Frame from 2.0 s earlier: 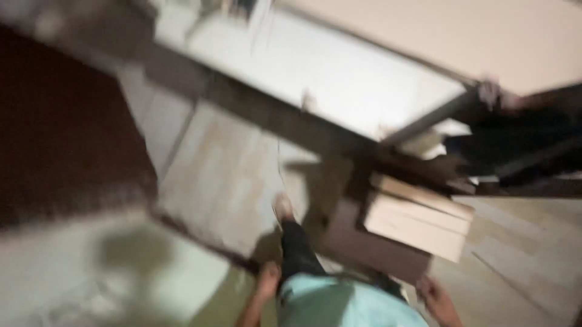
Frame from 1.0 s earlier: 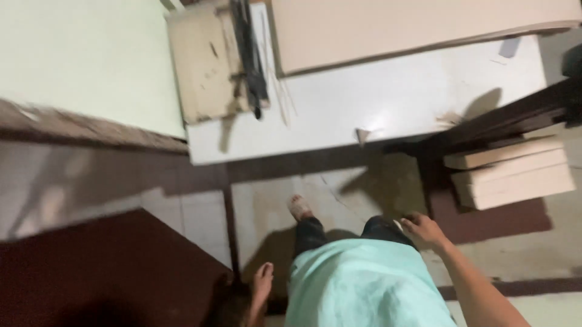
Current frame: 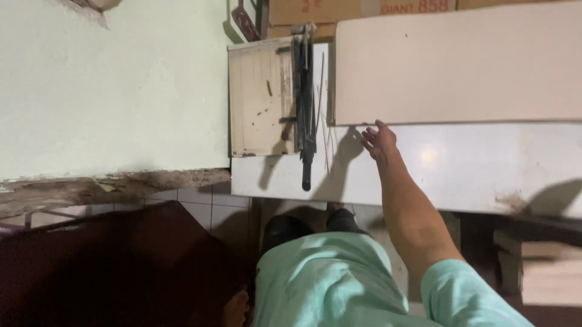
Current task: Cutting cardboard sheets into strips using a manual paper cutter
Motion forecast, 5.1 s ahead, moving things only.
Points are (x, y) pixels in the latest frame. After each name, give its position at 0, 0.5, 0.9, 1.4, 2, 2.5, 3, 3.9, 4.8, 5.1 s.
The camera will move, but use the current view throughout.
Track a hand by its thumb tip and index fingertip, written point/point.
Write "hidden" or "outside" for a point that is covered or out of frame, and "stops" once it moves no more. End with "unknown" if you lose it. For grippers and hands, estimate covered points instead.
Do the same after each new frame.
large beige cardboard sheet: (473, 65) (453, 93) (441, 83) (413, 122) (418, 131) (410, 109) (410, 109) (424, 110) (390, 86) (381, 84)
paper cutter blade arm with black handle: (307, 114) (307, 114) (307, 114) (307, 114) (307, 114) (307, 114) (274, 106) (320, 155) stops
left hand: (243, 290)/(244, 291) (245, 288)/(242, 285) (247, 262)/(245, 256) (251, 250)/(254, 245) (259, 212)/(262, 208) (271, 191)/(270, 191) (260, 171)/(257, 180) (259, 184)/(260, 187) (291, 140)/(291, 129) (302, 138)/(300, 116)
right hand: (377, 124)/(374, 124) (384, 141)/(381, 146) (408, 119)/(401, 127) (386, 175)/(386, 177) (362, 177)/(367, 192) (362, 166)/(363, 182) (306, 141)/(307, 141) (371, 162)/(379, 173) (339, 149)/(342, 156) (340, 148)/(341, 155)

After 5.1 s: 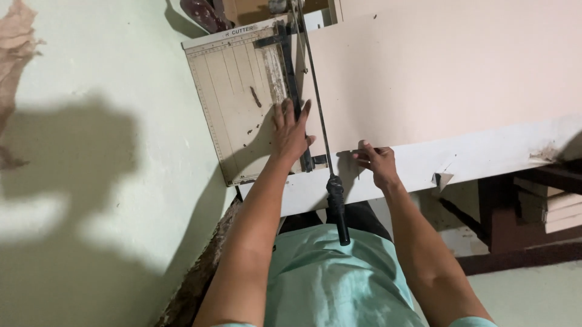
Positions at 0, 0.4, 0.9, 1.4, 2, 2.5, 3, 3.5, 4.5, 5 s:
large beige cardboard sheet: (441, 73) (439, 73) (456, 71) (466, 72) (443, 82) (438, 66) (455, 65) (460, 65) (436, 69) (453, 72)
paper cutter blade arm with black handle: (325, 136) (325, 136) (322, 124) (326, 135) (326, 135) (326, 135) (323, 119) (325, 135) (325, 135) (324, 123)
cardboard strip: hidden hidden hidden (263, 99) (225, 102) stops
cardboard strip: hidden hidden hidden hidden hidden hidden hidden (265, 97) (231, 99) (231, 99)
left hand: (313, 135)/(305, 102) (311, 141)/(304, 100) (312, 141)/(306, 102) (283, 153)/(283, 151) (308, 129)/(303, 106) (310, 137)/(304, 95) (312, 138)/(309, 96) (303, 163)/(301, 165) (310, 138)/(303, 97) (309, 139)/(309, 98)
right hand: (361, 141)/(358, 146) (347, 153)/(349, 158) (327, 201)/(342, 169) (398, 134)/(401, 143) (371, 149)/(367, 154) (359, 145)/(361, 150) (328, 200)/(341, 167) (378, 140)/(380, 145) (342, 156)/(346, 159) (329, 205)/(344, 170)

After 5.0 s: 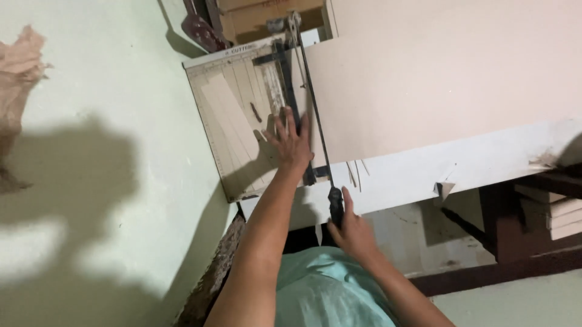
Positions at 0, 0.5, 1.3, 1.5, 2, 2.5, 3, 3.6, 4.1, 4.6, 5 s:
large beige cardboard sheet: (446, 84) (441, 84) (418, 85) (418, 78) (432, 78) (439, 77) (435, 116) (414, 82) (434, 82) (443, 82) (420, 92)
paper cutter blade arm with black handle: (322, 136) (327, 152) (327, 152) (327, 152) (314, 127) (325, 150) (325, 150) (325, 150) (315, 129) (324, 149) (324, 149)
cardboard strip: hidden (258, 116) (229, 111) (229, 111) (229, 111) (229, 111) hidden hidden hidden hidden hidden
cardboard strip: hidden hidden hidden hidden hidden (273, 113) (219, 117) (219, 117) (219, 117) (219, 117) hidden
cardboard strip: hidden hidden hidden hidden hidden hidden hidden hidden hidden (264, 122) (229, 110)
left hand: (307, 152)/(306, 113) (288, 167)/(289, 169) (312, 144)/(301, 112) (309, 149)/(299, 110) (308, 151)/(299, 112) (294, 163)/(292, 168) (284, 151)/(284, 138) (309, 152)/(299, 113) (307, 154)/(301, 114) (291, 169)/(290, 173) (294, 154)/(292, 135)
right hand: (331, 218)/(344, 182) (378, 151)/(381, 160) (351, 153)/(350, 157) (351, 151)/(348, 162) (329, 211)/(340, 182) (375, 146)/(376, 155) (369, 179)/(369, 187) (346, 158)/(346, 169) (326, 213)/(338, 182) (376, 147)/(379, 157) (352, 160)/(352, 168)

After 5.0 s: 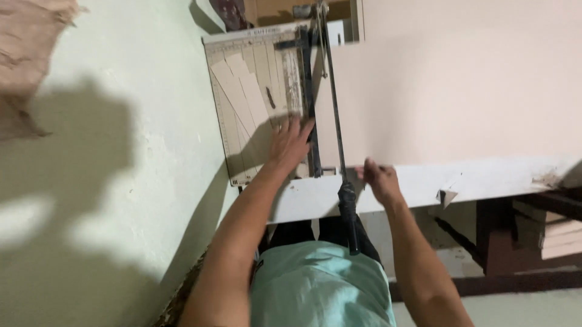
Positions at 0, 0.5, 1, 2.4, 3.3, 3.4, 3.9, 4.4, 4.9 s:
large beige cardboard sheet: (450, 98) (455, 87) (465, 92) (443, 97) (454, 92) (459, 95) (470, 103) (461, 113) (436, 98)
paper cutter blade arm with black handle: (340, 145) (343, 146) (343, 148) (343, 148) (334, 127) (335, 125) (340, 149) stops
cardboard strip: hidden hidden (328, 101) (251, 106) hidden hidden hidden hidden hidden
cardboard strip: hidden hidden hidden hidden hidden hidden (325, 97) (252, 103) (248, 101)
left hand: (311, 146)/(311, 127) (322, 147)/(318, 107) (331, 131)/(325, 115) (325, 145)/(321, 104) (321, 146)/(318, 101) (321, 146)/(318, 102) (329, 145)/(332, 119) (284, 165)/(282, 165) (321, 145)/(316, 114)
right hand: (367, 160)/(365, 168) (339, 190)/(356, 170) (355, 206)/(366, 184) (372, 156)/(367, 160) (331, 210)/(348, 181) (335, 206)/(348, 181) (340, 215)/(362, 182) (396, 164)/(394, 173) (368, 155)/(362, 163)

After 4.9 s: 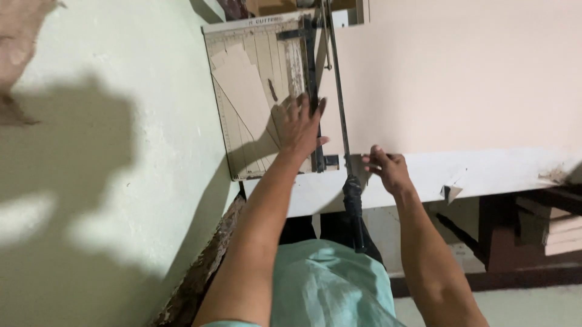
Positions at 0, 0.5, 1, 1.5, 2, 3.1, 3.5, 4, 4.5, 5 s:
large beige cardboard sheet: (446, 86) (452, 81) (464, 82) (464, 82) (464, 82) (464, 82) (464, 82) (441, 101) (447, 83) (453, 81)
paper cutter blade arm with black handle: (346, 141) (336, 117) (344, 136) (344, 136) (344, 136) (344, 136) (344, 136) (344, 136) (344, 136) (337, 113)
thin cardboard trimmings: (367, 164) (367, 164) (367, 164) (368, 156) (376, 160) (381, 172) (408, 218) hidden hidden hidden
cardboard strip: hidden hidden (323, 92) (264, 98) stops
left hand: (325, 135)/(320, 102) (323, 140)/(321, 96) (324, 127)/(326, 128) (290, 146)/(290, 134) (286, 157)/(284, 147) (282, 160)/(279, 154) (285, 156)/(283, 151) (277, 159)/(275, 154) (330, 130)/(325, 93) (323, 133)/(321, 89)
right hand: (373, 146)/(366, 155) (335, 203)/(349, 173) (378, 163)/(374, 165) (369, 159)/(383, 153) (384, 174)/(380, 179) (404, 203)/(398, 209) (423, 220)/(431, 221) (397, 158)/(394, 162) (377, 140)/(372, 148) (334, 192)/(350, 167)

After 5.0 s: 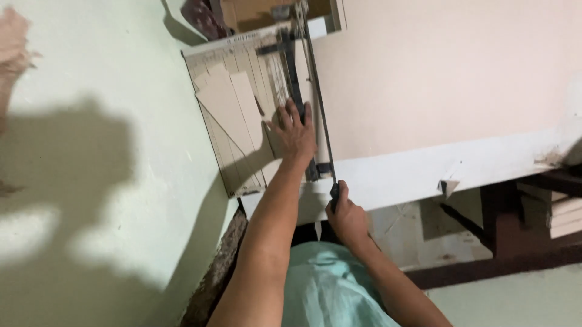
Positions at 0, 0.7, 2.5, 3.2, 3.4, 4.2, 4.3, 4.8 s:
large beige cardboard sheet: (436, 84) (444, 89) (434, 83) (416, 87) (419, 86) (430, 91) (430, 91) hidden
paper cutter blade arm with black handle: (325, 127) (332, 149) (332, 149) (332, 149) (334, 151) (335, 145) stops
cardboard strip: hidden (271, 113) (249, 112) hidden hidden hidden hidden hidden
cardboard strip: hidden hidden (282, 109) (252, 109) (252, 109) (252, 109) hidden hidden
cardboard strip: hidden hidden hidden hidden hidden (311, 103) (266, 113) (250, 106)
left hand: (314, 147)/(307, 105) (292, 171)/(291, 168) (299, 164)/(294, 170) (317, 152)/(308, 111) (315, 152)/(308, 110) (300, 144)/(303, 143) (297, 173)/(294, 170) (282, 137)/(232, 127)
right hand: (329, 205)/(343, 179) (392, 144)/(383, 158) (391, 143)/(391, 153) (362, 149)/(357, 166) (335, 209)/(352, 177) (382, 174)/(381, 167) (410, 152)/(412, 154) unknown

